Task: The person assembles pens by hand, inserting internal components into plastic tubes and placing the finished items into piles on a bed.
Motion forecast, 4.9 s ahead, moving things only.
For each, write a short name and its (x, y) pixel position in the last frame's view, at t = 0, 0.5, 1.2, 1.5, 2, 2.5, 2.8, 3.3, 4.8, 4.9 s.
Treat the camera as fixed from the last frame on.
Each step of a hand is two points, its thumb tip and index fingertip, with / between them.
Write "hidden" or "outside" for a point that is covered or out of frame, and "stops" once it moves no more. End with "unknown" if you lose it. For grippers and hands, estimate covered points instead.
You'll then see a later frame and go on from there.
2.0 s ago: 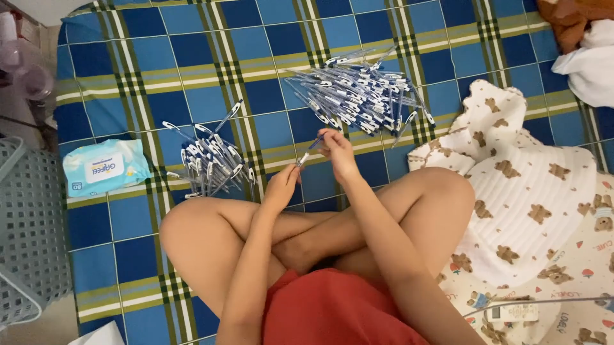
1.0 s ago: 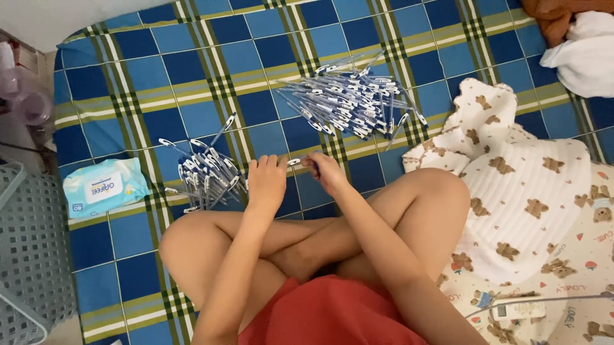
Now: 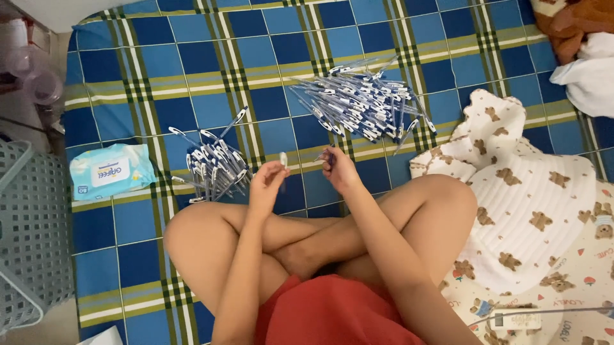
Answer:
clear pen with white clip: (283, 170) (291, 170) (292, 171) (296, 171) (296, 172) (238, 167) hidden hidden hidden hidden
clear pen with white clip: hidden hidden hidden hidden hidden (330, 124) (335, 134) (318, 158) (305, 174) (303, 170)
left hand: (284, 171)/(283, 162) (290, 175)/(291, 168) (292, 176)/(293, 169) (293, 177)/(294, 170) (294, 178)/(295, 172) (247, 167)/(230, 158) (267, 172)/(262, 162) (300, 176)/(291, 158) (296, 179)/(300, 176) (295, 175)/(297, 170)
right hand: (328, 147)/(324, 151) (331, 141)/(323, 146) (320, 154)/(309, 152) (320, 147)/(314, 145) (304, 158)/(309, 162) (331, 141)/(334, 131) (340, 148)/(341, 147) (327, 146)/(330, 149) (360, 140)/(353, 129) (347, 149)/(336, 141)

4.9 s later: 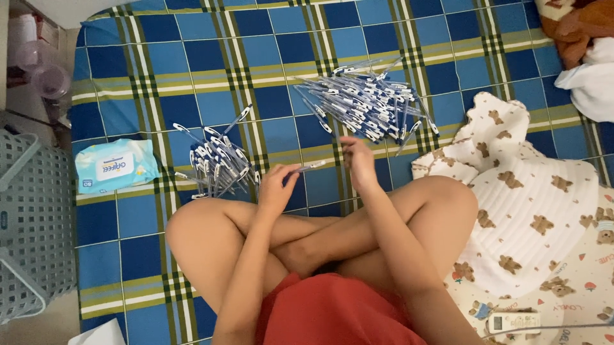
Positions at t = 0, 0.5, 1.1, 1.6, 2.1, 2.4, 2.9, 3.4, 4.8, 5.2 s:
clear pen with white clip: (306, 168) (303, 159) (292, 164) (270, 162) (293, 172) (293, 173) (297, 175) (292, 169) (299, 169) (242, 149)
left hand: (298, 173)/(300, 167) (292, 160)/(298, 156) (282, 171)/(286, 166) (277, 168)/(280, 160) (289, 175)/(286, 173) (287, 177)/(284, 175) (292, 179)/(291, 175) (294, 178)/(297, 173) (293, 177)/(296, 170) (256, 168)/(240, 154)
right hand: (350, 148)/(339, 140) (327, 146)/(316, 151) (344, 142)/(340, 141) (345, 141)/(341, 142) (348, 137)/(341, 137) (348, 139)/(341, 137) (339, 144)/(332, 141) (339, 147)/(327, 148) (314, 151)/(312, 154) (326, 148)/(326, 137)

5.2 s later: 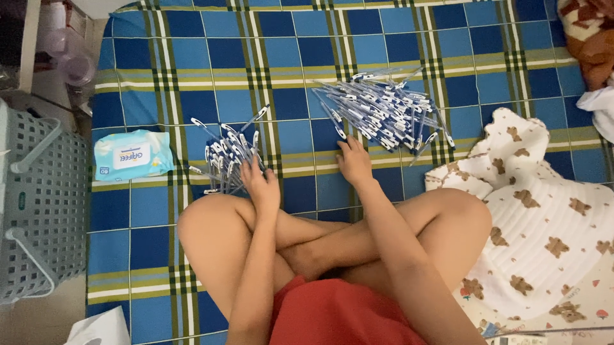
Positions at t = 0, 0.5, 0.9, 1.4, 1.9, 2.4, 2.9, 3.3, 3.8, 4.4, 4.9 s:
clear pen with white clip: (255, 149) (279, 143) stops
clear pen with white clip: (333, 121) (320, 164) (309, 176) (309, 174) (307, 178) (305, 167) (305, 166) (299, 171) (294, 181) (294, 172) (281, 165)
left hand: (268, 169)/(253, 154) (305, 177)/(303, 159) (311, 180)/(309, 172) (306, 175)/(313, 176) (305, 177)/(312, 175) (306, 166)/(309, 164) (304, 165)/(307, 164) (304, 175)/(306, 167) (292, 168)/(301, 164) (300, 174)/(299, 169) (272, 157)/(275, 151)
right hand: (339, 154)/(339, 142) (325, 157)/(325, 154) (321, 159)/(314, 155) (327, 155)/(321, 144) (356, 147)/(349, 140) (323, 158)/(313, 168) (328, 154)/(320, 164) (349, 150)/(342, 159) (342, 151)/(336, 160) (361, 145)/(352, 155) (369, 145)/(356, 153)

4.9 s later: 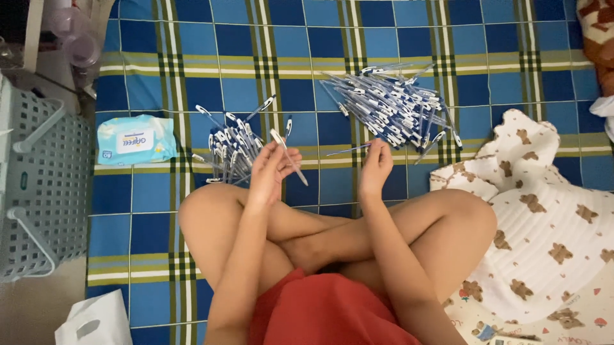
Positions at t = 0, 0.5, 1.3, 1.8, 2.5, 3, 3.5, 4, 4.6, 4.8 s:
clear pen with white clip: (289, 157) (303, 149) (308, 167) (312, 167) (310, 168) (311, 171) (317, 176) (265, 136) (271, 138) (271, 138)
clear pen with white clip: (432, 146) (432, 146) (432, 146) (432, 146) (432, 146) (432, 146) (432, 146) (433, 140) (429, 135) (400, 147)
left hand: (280, 148)/(284, 142) (305, 151)/(303, 136) (311, 170)/(312, 164) (316, 171)/(316, 164) (313, 173)/(312, 167) (312, 176)/(313, 170) (315, 178)/(316, 173) (278, 154)/(266, 139) (291, 156)/(288, 146) (302, 158)/(300, 150)
right hand: (380, 141)/(366, 148) (381, 138)/(366, 147) (370, 147)/(363, 153) (327, 160)/(323, 156) (331, 152)/(331, 149) (326, 158)/(332, 162) (318, 159)/(334, 181) (424, 145)/(427, 149) (415, 157)/(427, 153) (385, 157)/(384, 146)

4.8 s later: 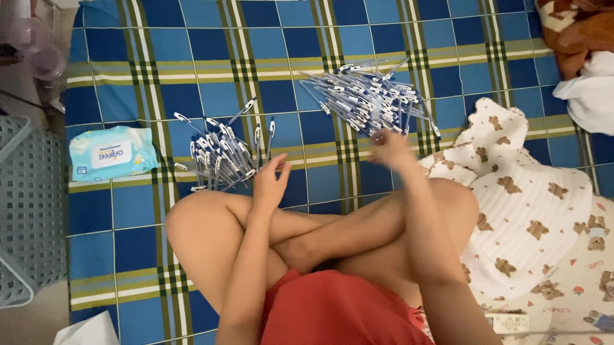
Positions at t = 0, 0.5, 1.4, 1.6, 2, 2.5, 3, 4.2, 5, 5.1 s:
clear pen with white clip: (384, 144) (289, 174) (300, 176) (300, 176) (299, 178) (296, 176) (297, 158) (275, 160) stops
left hand: (288, 161)/(285, 154) (291, 166)/(291, 167) (299, 174)/(306, 172) (299, 175)/(306, 172) (300, 176)/(306, 172) (298, 175)/(304, 172) (299, 156)/(301, 150) (275, 156)/(280, 150) (276, 161)/(271, 155) (277, 162)/(274, 156)
right hand: (370, 154)/(368, 143) (298, 178)/(301, 169) (332, 142)/(321, 144) (334, 137)/(328, 141) (344, 131)/(340, 135) (361, 131)/(350, 131) (318, 146)/(307, 153) (331, 146)/(326, 153) (346, 139)/(340, 148) (345, 138)/(340, 148)

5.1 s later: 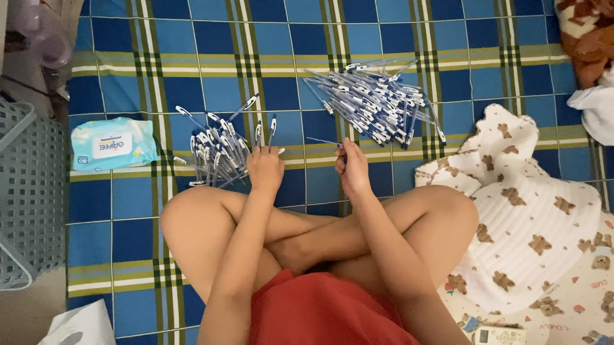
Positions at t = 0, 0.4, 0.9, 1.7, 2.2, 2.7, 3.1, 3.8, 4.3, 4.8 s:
clear pen with white clip: (273, 155) (280, 161) (283, 149) (287, 159) (287, 159) (289, 160) (290, 156) (296, 158) (298, 161) (302, 162)
thin blue ink refill: (324, 141) (323, 142) (326, 150) (323, 151) (323, 151) (322, 153) (319, 154) (329, 147) hidden hidden
left hand: (278, 159)/(274, 153) (282, 159)/(283, 145) (295, 150)/(296, 149) (304, 160)/(302, 155) (304, 160)/(302, 156) (306, 161)/(304, 158) (287, 145)/(301, 153) (299, 155)/(303, 151) (302, 158)/(304, 154) (305, 162)/(309, 157)
right hand: (347, 139)/(341, 148) (348, 140)/(341, 149) (349, 137)/(349, 150) (347, 135)/(346, 146) (348, 135)/(348, 146) (338, 139)/(338, 149) (338, 142)/(334, 155) (354, 136)/(349, 146) (337, 150)/(324, 146) (329, 145)/(323, 141)

